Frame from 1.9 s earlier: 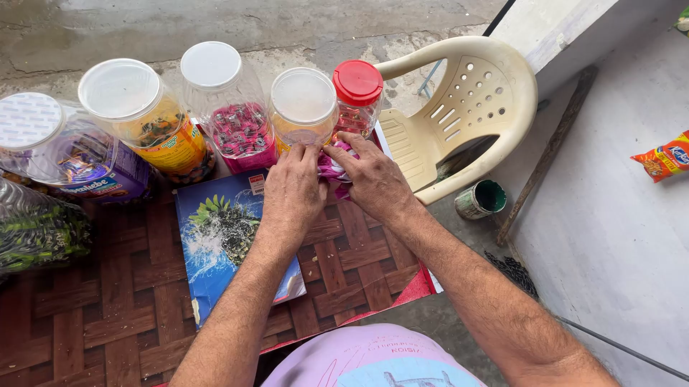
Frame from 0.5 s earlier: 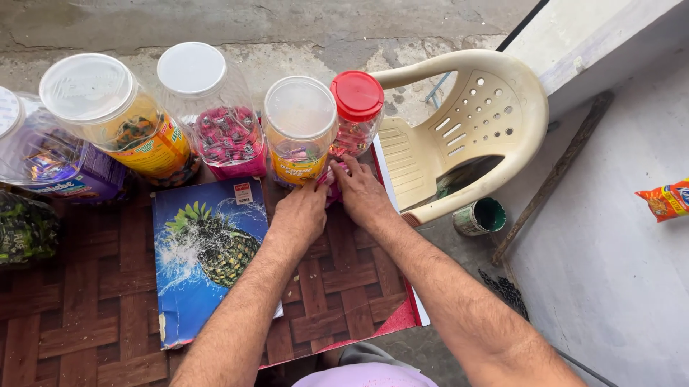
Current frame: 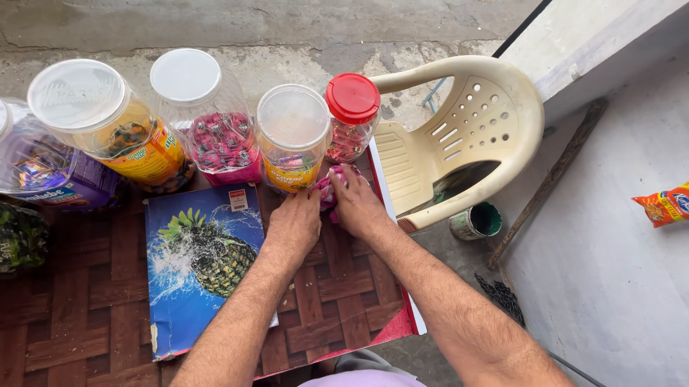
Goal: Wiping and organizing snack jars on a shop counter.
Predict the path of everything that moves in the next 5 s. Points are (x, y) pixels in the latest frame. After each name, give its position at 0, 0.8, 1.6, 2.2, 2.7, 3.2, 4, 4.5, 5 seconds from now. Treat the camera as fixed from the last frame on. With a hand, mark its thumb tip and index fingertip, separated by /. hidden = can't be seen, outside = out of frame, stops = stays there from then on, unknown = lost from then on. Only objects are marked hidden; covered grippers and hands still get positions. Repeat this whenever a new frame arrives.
pink and white cloth: (332, 189) (333, 196) (321, 214) (322, 208) (326, 236) (333, 190) (321, 207) (307, 205) (314, 222)
left hand: (314, 219)/(314, 199) (317, 227)/(320, 203) (295, 235)/(292, 214) (283, 243)/(282, 217) (286, 243)/(283, 223) (288, 231)/(287, 213) (267, 238)/(262, 213) (260, 242)/(261, 220) (289, 233)/(287, 215)
right hand: (341, 206)/(333, 171) (339, 211)/(330, 188) (316, 255)/(306, 224) (319, 235)/(314, 209) (342, 251)/(325, 238) (345, 204)/(340, 180) (320, 238)/(317, 203) (326, 229)/(311, 208) (337, 228)/(320, 216)

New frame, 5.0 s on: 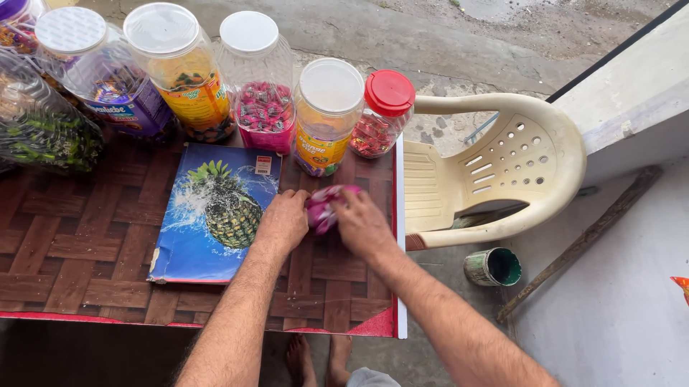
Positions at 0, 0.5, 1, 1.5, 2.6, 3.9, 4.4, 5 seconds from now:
pink and white cloth: (327, 206) (304, 266) (311, 267) (357, 204) (348, 190) (372, 152) (400, 135) (401, 144)
left hand: (302, 211)/(305, 195) (305, 213)/(309, 201) (317, 213)/(306, 205) (317, 212)/(299, 202) (341, 188)/(332, 171) (361, 160)/(350, 118) (397, 106)/(362, 63) (382, 133)/(373, 75)
right hand: (346, 217)/(334, 202) (326, 268)/(312, 262) (315, 301)/(300, 284) (362, 239)/(352, 213) (359, 211)/(350, 193) (387, 149)/(385, 148) (405, 129)/(431, 97) (428, 125)/(421, 103)

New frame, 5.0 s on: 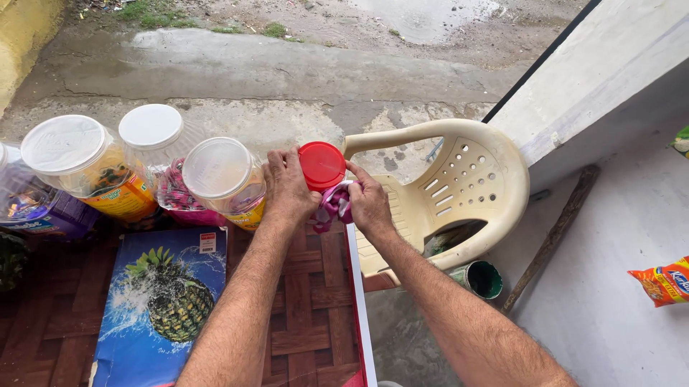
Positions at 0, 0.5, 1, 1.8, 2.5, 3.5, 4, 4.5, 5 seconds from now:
pink and white cloth: (334, 205) (335, 227) (276, 232) (269, 256) (241, 289) (237, 271) (258, 264) (241, 292) (213, 280)
red-lidded candy jar: (320, 178) (303, 218) (291, 281) (279, 287) (255, 313) (260, 314) (262, 317) (235, 312) (228, 320)
left hand: (315, 197)/(294, 145) (333, 233)/(280, 190) (314, 268)/(286, 226) (294, 273)/(275, 249) (277, 304)/(236, 271) (280, 301)/(233, 272) (293, 320)/(234, 263) (247, 298)/(196, 270) (235, 313)/(191, 287)
right hand: (355, 184)/(347, 163) (355, 194)/(338, 193) (273, 265)/(275, 233) (274, 289)/(273, 259) (249, 336)/(243, 298) (258, 293)/(257, 272) (272, 286)/(269, 256) (254, 321)/(239, 293) (235, 302)/(228, 266)

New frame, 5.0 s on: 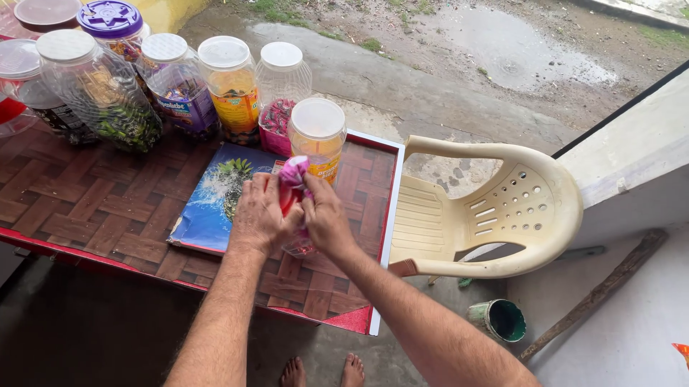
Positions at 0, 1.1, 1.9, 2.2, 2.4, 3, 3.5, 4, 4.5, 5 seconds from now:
pink and white cloth: (295, 174) (309, 171) (313, 169) (330, 193) (288, 154) (283, 156) (294, 167) (318, 162) (324, 165) (307, 156)
red-lidded candy jar: (293, 212) (299, 202) (298, 199) (304, 209) (292, 206) (281, 200) (279, 193) (304, 188) (316, 200) (306, 197)
left hand: (300, 207)/(276, 179) (303, 220)/(283, 162) (311, 217)/(285, 158) (322, 200)/(279, 164) (302, 188)/(283, 168) (289, 184)/(266, 162) (289, 169)/(271, 151) (315, 196)/(314, 155) (332, 185)/(312, 156) (309, 171)/(289, 153)
right hand: (305, 195)/(307, 170) (310, 177)/(308, 165) (318, 180)/(321, 165) (335, 196)/(327, 191) (304, 173)/(296, 159) (296, 177)/(293, 162) (303, 181)/(306, 160) (329, 178)/(327, 162) (341, 179)/(336, 169) (319, 169)/(313, 162)

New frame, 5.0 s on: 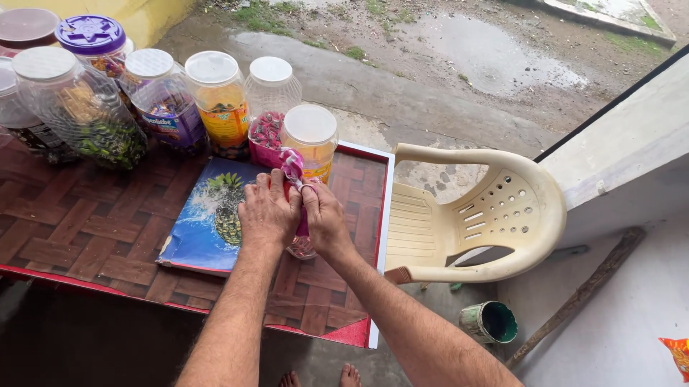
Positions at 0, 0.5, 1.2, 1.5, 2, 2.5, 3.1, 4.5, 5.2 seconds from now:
pink and white cloth: (295, 175) (292, 174) (293, 175) (316, 194) (298, 170) (335, 218) (337, 231) (321, 166) (336, 167)
red-lidded candy jar: (295, 215) (295, 216) (303, 221) (308, 221) (309, 221) (315, 225) (310, 223) (311, 202) (324, 196)
left hand: (297, 189)/(276, 171) (298, 198)/(280, 173) (305, 205)/(288, 176) (318, 212)/(308, 183) (319, 208)/(305, 183) (327, 220)/(320, 194) (324, 217)/(317, 193) (323, 201)/(319, 162) (335, 209)/(332, 164)
right hand: (307, 187)/(301, 181) (301, 188)/(300, 174) (312, 189)/(300, 180) (328, 199)/(321, 193) (314, 180)/(300, 175) (332, 205)/(323, 203) (328, 215)/(323, 209) (331, 172)/(331, 162) (342, 180)/(342, 168)

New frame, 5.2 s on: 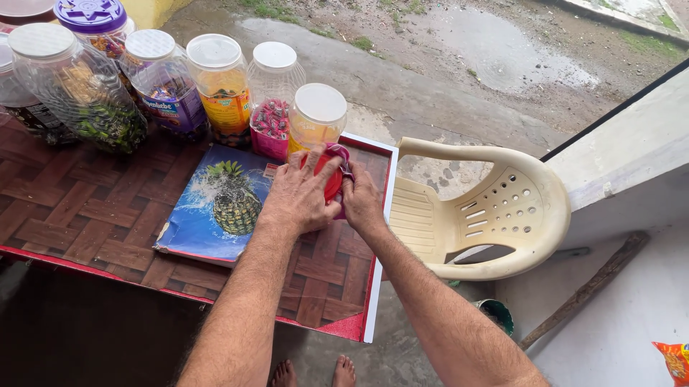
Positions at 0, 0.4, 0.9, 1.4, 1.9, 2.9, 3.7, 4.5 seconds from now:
pink and white cloth: (340, 161) (338, 167) (342, 193) (344, 190) (347, 204) (336, 207) (301, 167) (353, 163)
red-lidded candy jar: (326, 190) (327, 213) (319, 207) (326, 208) (323, 190) (305, 208) (311, 198) (348, 174)
left hand: (336, 204)/(336, 158) (346, 190)/(311, 152) (325, 168)/(285, 169) (333, 171)/(291, 164) (345, 180)/(317, 147) (329, 200)/(322, 182) (332, 193)/(307, 158) (360, 183)/(353, 153)
right hand: (345, 175)/(346, 163) (345, 174)/(338, 165) (350, 200)/(348, 195) (353, 188)/(350, 189) (350, 192)/(342, 189) (328, 197)/(320, 187) (318, 178)/(302, 172) (361, 165)/(361, 152)

